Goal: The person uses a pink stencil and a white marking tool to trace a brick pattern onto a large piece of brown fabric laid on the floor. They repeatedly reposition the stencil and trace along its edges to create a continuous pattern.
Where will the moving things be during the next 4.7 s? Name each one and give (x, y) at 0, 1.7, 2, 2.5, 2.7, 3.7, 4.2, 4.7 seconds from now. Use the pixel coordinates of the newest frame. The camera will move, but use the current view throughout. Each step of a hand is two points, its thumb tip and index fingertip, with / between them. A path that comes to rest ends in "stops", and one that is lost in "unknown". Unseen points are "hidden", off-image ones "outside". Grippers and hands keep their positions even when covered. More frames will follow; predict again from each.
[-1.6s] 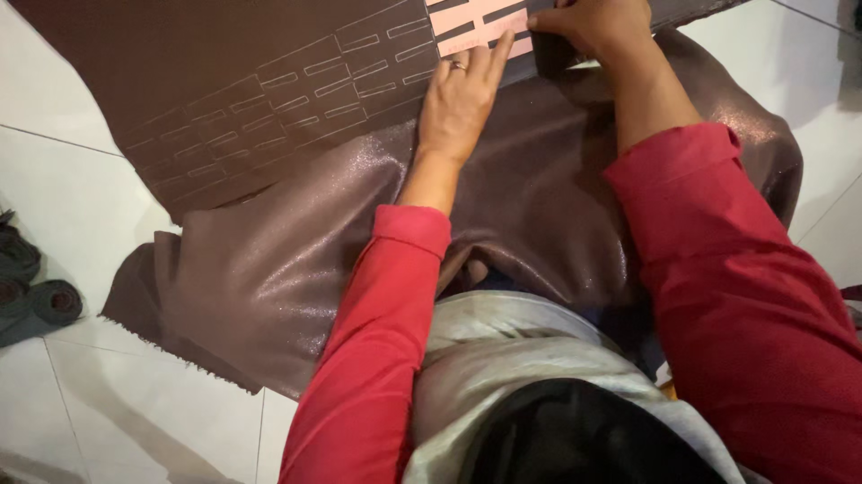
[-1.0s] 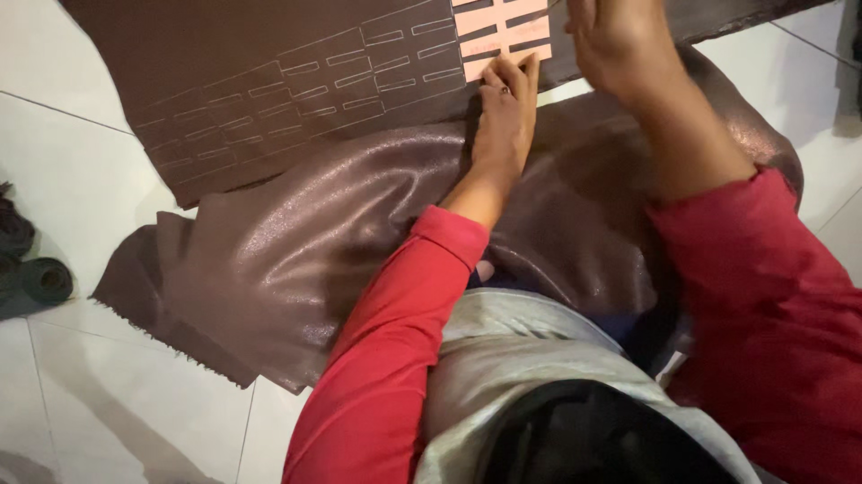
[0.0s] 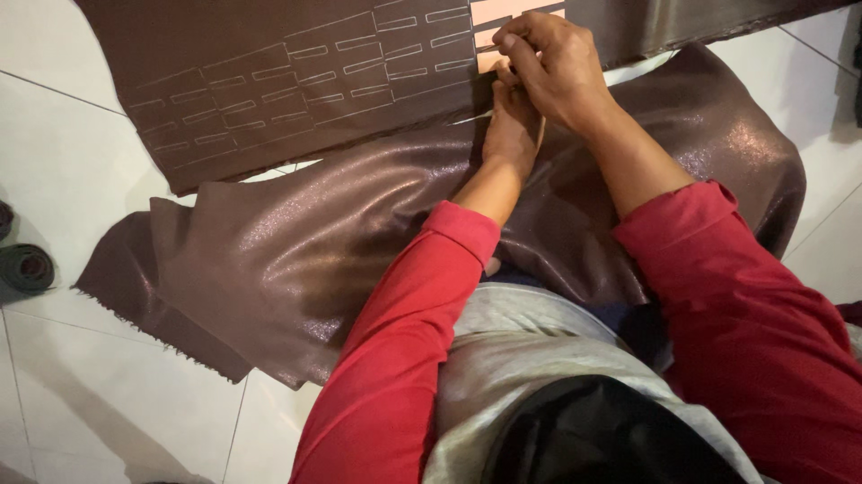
thin marking pen: (493, 47) (501, 27) (538, 19) (513, 23) (501, 26) hidden hidden hidden
right hand: (509, 36)/(506, 35) (522, 23)/(524, 22) (558, 8)/(558, 10) (527, 15)/(528, 13) (513, 17)/(516, 16) outside (544, 1)/(550, 18) outside

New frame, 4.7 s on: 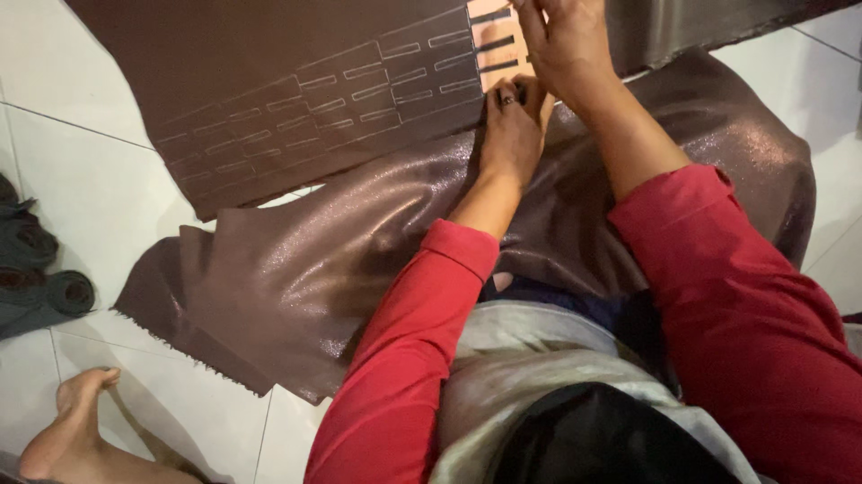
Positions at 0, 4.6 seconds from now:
right hand: outside/(525, 1) (564, 11)/(565, 17)

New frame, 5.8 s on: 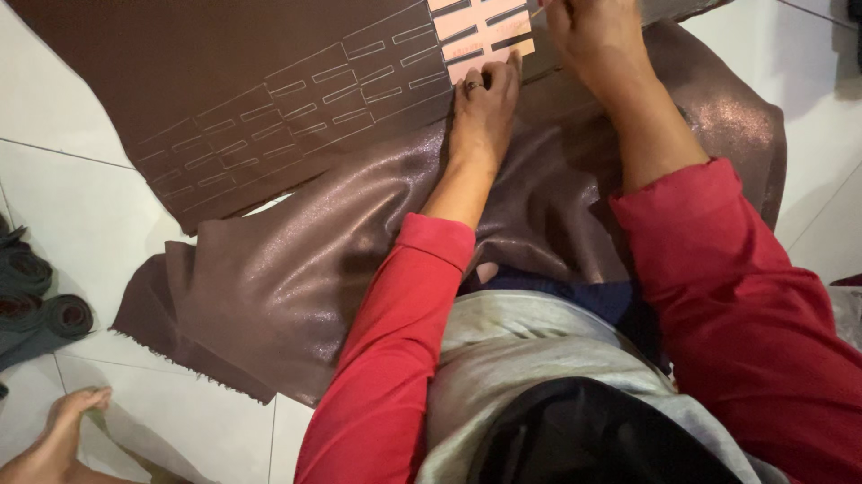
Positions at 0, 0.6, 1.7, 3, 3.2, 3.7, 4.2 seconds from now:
pink slotted stencil: (481, 27) (482, 30) (482, 31) (497, 41) (498, 42) (494, 44) (480, 33)
thin marking pen: (539, 11) (540, 28) (534, 38) (466, 90) (466, 90) (549, 52) hidden
left hand: (498, 100)/(512, 48) (496, 106)/(512, 54) (494, 92)/(511, 51) (491, 67)/(500, 55) (493, 69)/(498, 57) (489, 66)/(487, 63) (473, 88)/(494, 68)
right hand: (559, 0)/(556, 5) (556, 13)/(558, 18) (557, 22)/(563, 24) (486, 96)/(476, 84) (485, 99)/(472, 85) (563, 45)/(562, 40) outside/(584, 14)

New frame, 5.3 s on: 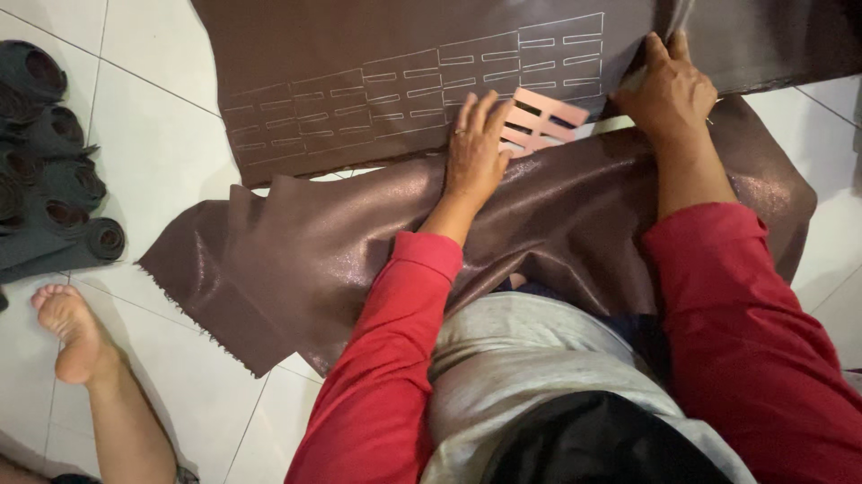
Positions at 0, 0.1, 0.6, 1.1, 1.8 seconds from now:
pink slotted stencil: (540, 124) (550, 136) (439, 69) (352, 70) (707, 21)
large brown fabric with traced pattern: (424, 65) (426, 62) (438, 46) (427, 36) (407, 25)
left hand: (509, 151)/(508, 101) (517, 150)/(523, 111) (408, 86)/(395, 59) (331, 97)/(313, 83) (457, 60)/(409, 28)
right hand: (615, 96)/(657, 30) (619, 99)/(658, 35) (697, 31)/(734, 13) (694, 81)/(759, 20) (765, 15)/(768, 16)

